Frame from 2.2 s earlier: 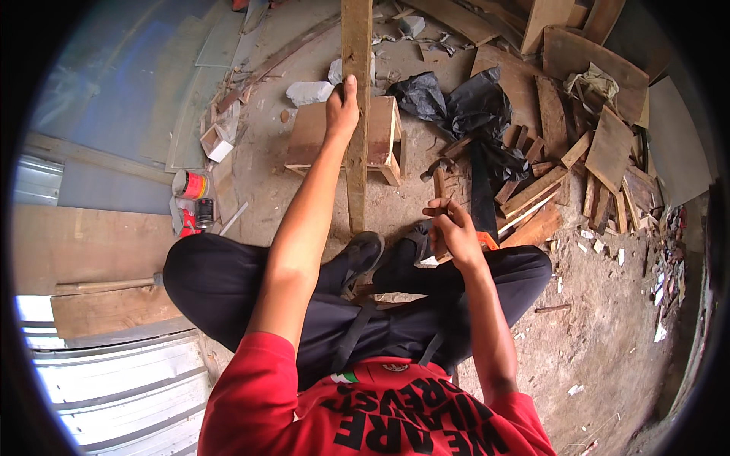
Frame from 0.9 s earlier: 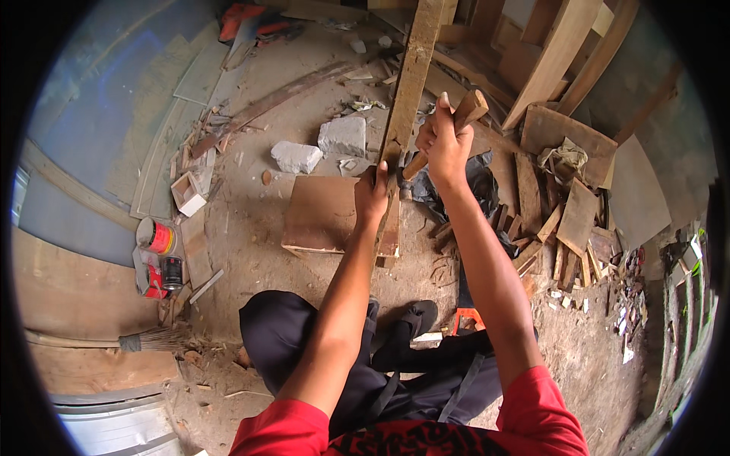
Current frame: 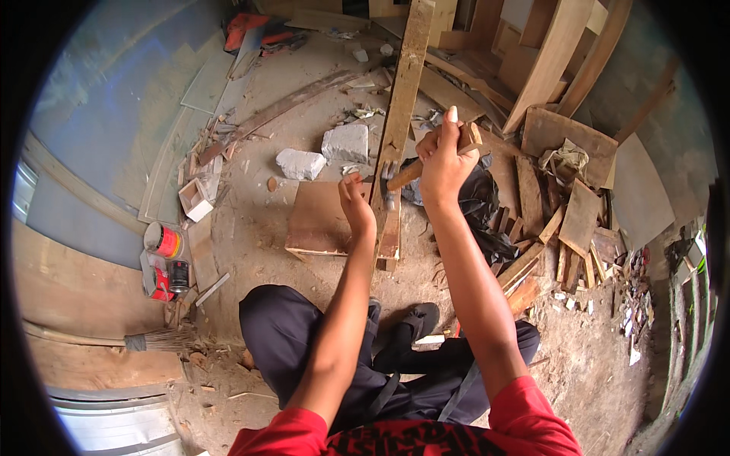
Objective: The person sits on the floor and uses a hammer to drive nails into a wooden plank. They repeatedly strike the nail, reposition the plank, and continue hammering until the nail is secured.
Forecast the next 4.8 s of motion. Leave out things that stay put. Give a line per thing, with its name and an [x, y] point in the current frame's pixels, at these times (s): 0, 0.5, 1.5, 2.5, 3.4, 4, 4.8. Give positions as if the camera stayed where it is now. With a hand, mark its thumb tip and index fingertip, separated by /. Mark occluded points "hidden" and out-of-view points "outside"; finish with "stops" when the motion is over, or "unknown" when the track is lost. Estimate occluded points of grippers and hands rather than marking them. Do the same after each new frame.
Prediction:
long wooden plank: [396, 135] [395, 133] [393, 135] [405, 140] [408, 150] [396, 152] [403, 138]
wooden-handled claw hammer: [424, 164] [417, 149] [416, 166] [412, 178] [411, 194] [423, 199] [405, 189]
left hand: [356, 178]/[359, 174] [400, 194]/[382, 178] [388, 187]/[382, 166] [422, 86]/[420, 100] [428, 87]/[420, 101] [421, 91]/[415, 84] [389, 186]/[414, 216]
right hand: [451, 111]/[447, 138] [447, 91]/[441, 117] [446, 125]/[441, 157] [473, 170]/[447, 218] [410, 215]/[424, 222] [401, 196]/[422, 211] [399, 207]/[394, 230]

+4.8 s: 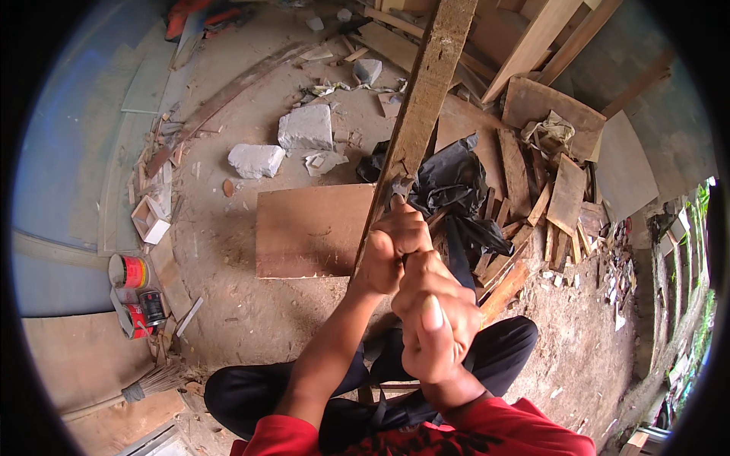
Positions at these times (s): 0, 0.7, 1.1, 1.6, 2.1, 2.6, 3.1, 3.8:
long wooden plank: [401, 165] [502, 212] [503, 238] [477, 222] [466, 209] [474, 211] [466, 202] [480, 225]
wooden-handled claw hammer: [411, 245] [495, 254] [516, 225] [483, 205] [472, 192] [483, 195] [473, 186] [496, 211]
orange-handled hand saw: [459, 262] [459, 262] [459, 262] [445, 279] [457, 266] [543, 294] [544, 327] [514, 222]
left hand: [387, 241]/[413, 255] [486, 232]/[476, 246] [516, 218]/[520, 221] [492, 192]/[494, 206] [479, 178]/[483, 191] [484, 181]/[486, 197] [476, 172]/[477, 189] [494, 201]/[494, 212]
right hand: [415, 301]/[406, 320] [532, 266]/[500, 287] [535, 209]/[520, 221] [465, 314]/[469, 312] [478, 304]/[483, 307] [575, 330]/[567, 333] [595, 343]/[585, 350] [530, 226]/[519, 224]

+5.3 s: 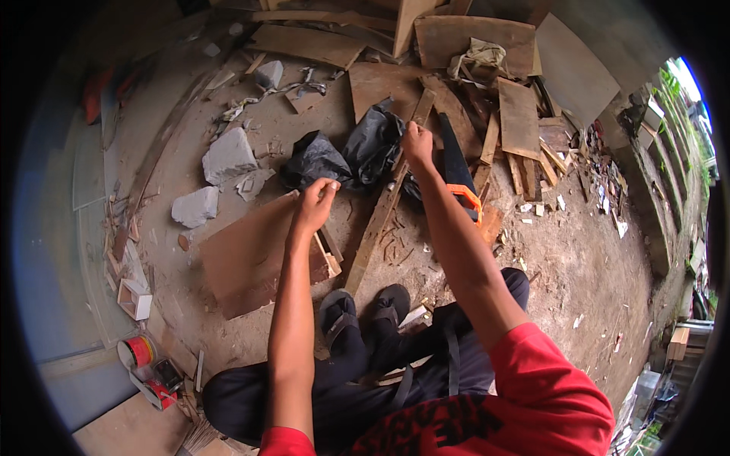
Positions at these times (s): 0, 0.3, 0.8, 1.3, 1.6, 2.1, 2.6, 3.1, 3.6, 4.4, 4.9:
long wooden plank: [389, 196] [391, 198] [396, 185] [400, 182] [398, 184] [399, 179] [393, 196] [394, 195] [394, 197] [394, 199] [390, 191]
wooden-handled claw hammer: [403, 162] [408, 160] [408, 148] [413, 158] [417, 167] [410, 152] [425, 190] [429, 166] [434, 159] [428, 161] [415, 164]
left hand: [337, 185]/[339, 187] [336, 151]/[346, 153] [399, 119]/[420, 140] [409, 143]/[418, 166] [419, 160]/[422, 177] [412, 154]/[416, 164] [419, 173]/[425, 195] [434, 157]/[435, 167] [433, 146]/[436, 157] [432, 154]/[435, 165] [354, 160]/[348, 163]
right hand: [411, 125]/[406, 140] [419, 122]/[413, 137] [420, 128]/[406, 139] [428, 133]/[421, 150] [432, 142]/[424, 159] [409, 124]/[404, 143] [449, 164]/[443, 189] [459, 129]/[461, 149] [453, 119]/[459, 138] [443, 119]/[449, 145] [414, 121]/[423, 144]

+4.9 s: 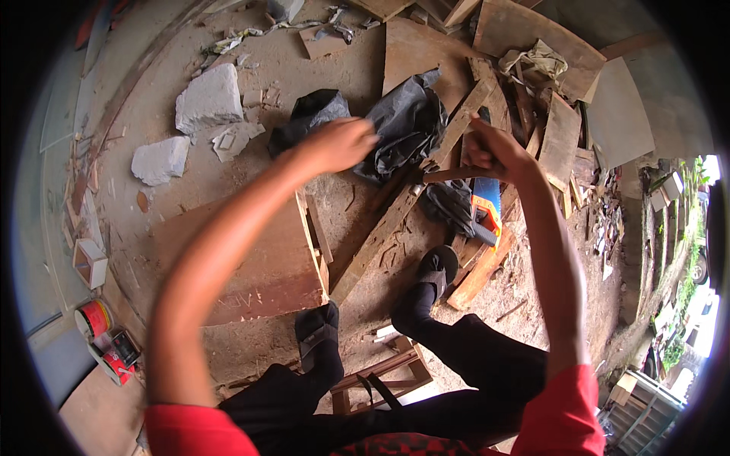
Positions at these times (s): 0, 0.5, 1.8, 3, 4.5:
wooden-handled claw hammer: [456, 174] [456, 177] [446, 179] [447, 164] [439, 149]
left hand: [374, 142]/[364, 142] [281, 180]/[260, 194] [278, 183]/[259, 195] [275, 164]/[253, 165] [448, 153]/[440, 153]
right hand: [471, 119]/[475, 153] [461, 187]/[468, 188] [446, 191]/[457, 188] [472, 115]/[459, 138] [461, 115]/[457, 141]

